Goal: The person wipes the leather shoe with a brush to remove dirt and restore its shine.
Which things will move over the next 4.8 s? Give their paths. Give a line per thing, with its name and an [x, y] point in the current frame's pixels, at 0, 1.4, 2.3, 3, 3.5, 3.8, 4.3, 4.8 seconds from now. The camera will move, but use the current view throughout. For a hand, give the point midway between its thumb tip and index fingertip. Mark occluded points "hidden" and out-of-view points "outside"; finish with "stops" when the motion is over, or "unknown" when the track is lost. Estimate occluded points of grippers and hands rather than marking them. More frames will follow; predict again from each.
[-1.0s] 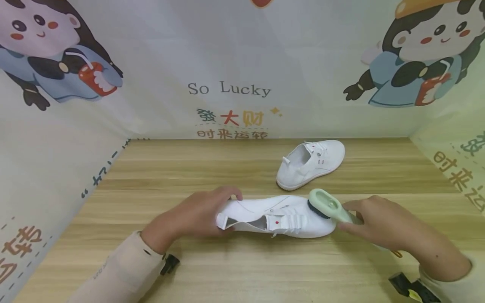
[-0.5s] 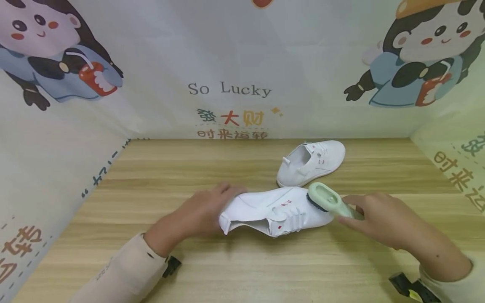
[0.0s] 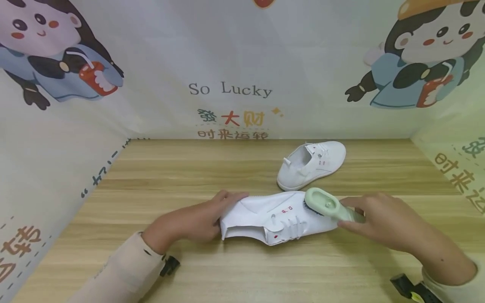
white leather shoe: [278, 217] [277, 230] [278, 225] [279, 224] [277, 229] [277, 229] [277, 226] [279, 224]
light green shoe brush: [331, 208] [284, 218] [308, 215] [309, 212] [263, 218] [267, 217] [307, 214] [334, 216]
right hand: [324, 211] [276, 212] [302, 210] [302, 208] [261, 211] [262, 212] [300, 210] [324, 212]

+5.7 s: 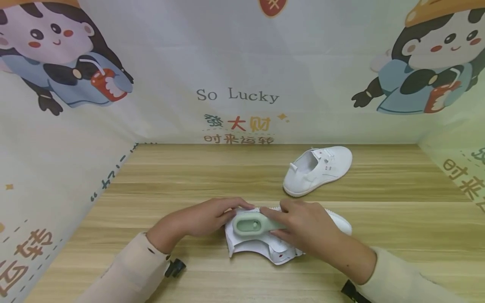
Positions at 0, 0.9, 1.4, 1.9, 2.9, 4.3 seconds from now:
white leather shoe: [283, 239] [285, 231] [286, 230] [285, 232] [285, 237] [288, 222]
light green shoe brush: [261, 224] [320, 222] [325, 223] [304, 221] [282, 226] [363, 200]
right hand: [260, 217] [311, 218] [316, 220] [296, 216] [277, 221] [357, 205]

